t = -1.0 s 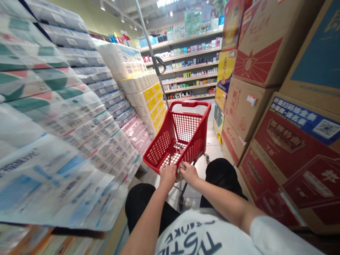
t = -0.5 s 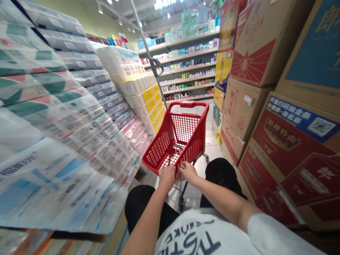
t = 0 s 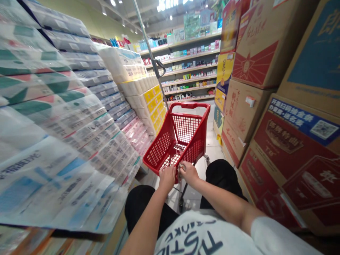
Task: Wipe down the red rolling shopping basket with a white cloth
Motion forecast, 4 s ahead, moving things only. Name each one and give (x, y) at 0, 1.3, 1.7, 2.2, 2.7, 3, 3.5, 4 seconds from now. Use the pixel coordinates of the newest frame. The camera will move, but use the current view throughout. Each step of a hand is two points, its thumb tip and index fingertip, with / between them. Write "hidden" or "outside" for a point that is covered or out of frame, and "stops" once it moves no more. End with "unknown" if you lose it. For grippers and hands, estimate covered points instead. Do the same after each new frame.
crumpled white cloth: (180, 170) (183, 169) (179, 166) (178, 158) (181, 150) (175, 160) (175, 154) (180, 150)
left hand: (174, 168)/(176, 167) (174, 169)/(176, 169) (172, 167)/(175, 169) (172, 165)/(174, 166) (169, 167)/(170, 160) (172, 163)/(172, 163) (165, 162)/(165, 162) (164, 159)/(165, 160)
right hand: (183, 169)/(180, 166) (184, 166)/(181, 163) (180, 160)/(176, 158) (181, 158)/(175, 158) (182, 151)/(180, 151) (177, 159)/(176, 158) (176, 153)/(174, 154) (181, 147)/(177, 147)

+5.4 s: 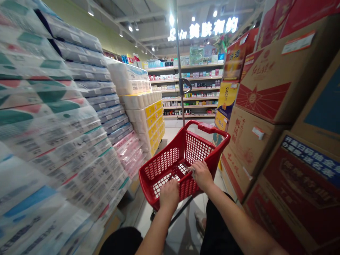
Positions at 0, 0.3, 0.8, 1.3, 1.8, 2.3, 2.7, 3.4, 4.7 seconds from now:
crumpled white cloth: (192, 171) (193, 172) (183, 178) (189, 178) (186, 178) (185, 180) (183, 175) (184, 171) (182, 180)
left hand: (176, 184)/(176, 185) (177, 184)/(177, 185) (177, 184)/(178, 185) (177, 184)/(177, 185) (178, 184)/(178, 186) (179, 184)/(178, 186) (176, 179)/(175, 180) (173, 176)/(173, 177) (165, 188)/(166, 188)
right hand: (191, 170)/(188, 169) (191, 170)/(188, 170) (186, 176)/(183, 175) (187, 175)/(185, 173) (188, 175)/(185, 174) (188, 177)/(184, 174) (183, 174)/(181, 173) (185, 169)/(181, 168) (185, 177)/(181, 175)

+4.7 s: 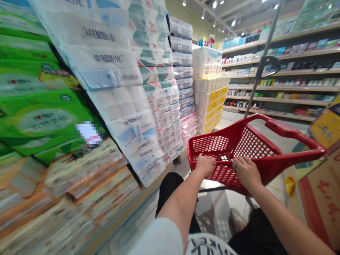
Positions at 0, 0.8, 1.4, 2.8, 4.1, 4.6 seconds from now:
red rolling shopping basket: (240, 152) (231, 152) (230, 153) (237, 154) stops
crumpled white cloth: (234, 166) (236, 162) (238, 160) (225, 169) hidden (218, 176)
left hand: (215, 163)/(215, 163) (215, 161)/(214, 161) (215, 162)/(214, 162) (218, 168)/(221, 162) (199, 173)/(205, 162) (199, 173)/(205, 163)

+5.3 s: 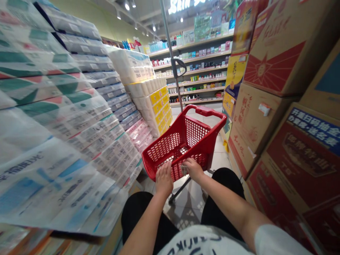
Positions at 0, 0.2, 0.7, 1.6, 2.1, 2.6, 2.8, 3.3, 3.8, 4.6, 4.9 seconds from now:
crumpled white cloth: (181, 169) (183, 167) (190, 160) (202, 154) (201, 156) (194, 162) (192, 162) (184, 167) (180, 172) (169, 179) (167, 181)
left hand: (168, 177)/(170, 162) (169, 177)/(170, 162) (169, 177)/(170, 163) (169, 176)/(170, 163) (169, 177)/(171, 163) (170, 177)/(171, 163) (170, 177)/(171, 163) (168, 178)/(170, 163) (163, 181)/(165, 167) stops

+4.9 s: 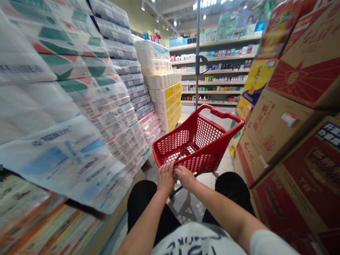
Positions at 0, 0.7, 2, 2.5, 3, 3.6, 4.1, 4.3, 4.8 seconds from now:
crumpled white cloth: (175, 174) (179, 171) (188, 167) (184, 168) (187, 165) (184, 166) (192, 164) (189, 166) (187, 167)
right hand: (177, 175)/(173, 173) (182, 169)/(179, 169) (191, 165)/(191, 162) (189, 175)/(184, 165) (190, 170)/(188, 161) (181, 169)/(186, 162) (193, 167)/(190, 161) (191, 168)/(188, 162) (186, 167)/(187, 165)

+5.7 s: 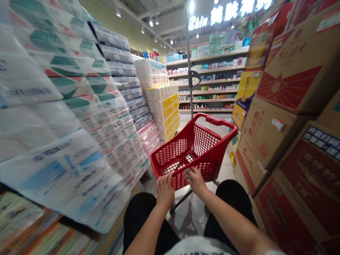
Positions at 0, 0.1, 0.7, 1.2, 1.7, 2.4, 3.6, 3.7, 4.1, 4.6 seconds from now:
crumpled white cloth: (189, 175) (190, 174) (194, 170) (192, 170) (187, 166) (184, 169) (210, 160) (213, 158) (214, 163) (209, 165)
left hand: (170, 188)/(172, 173) (170, 187)/(172, 172) (177, 181)/(179, 166) (176, 180)/(178, 168) (174, 182)/(176, 170) stops
right hand: (190, 177)/(186, 175) (191, 177)/(187, 174) (195, 174)/(192, 167) (194, 173)/(191, 166) (191, 172)/(187, 164) (188, 172)/(183, 169) (210, 158)/(210, 155) (212, 159)/(212, 156) (214, 162)/(213, 159) (211, 166)/(209, 162)

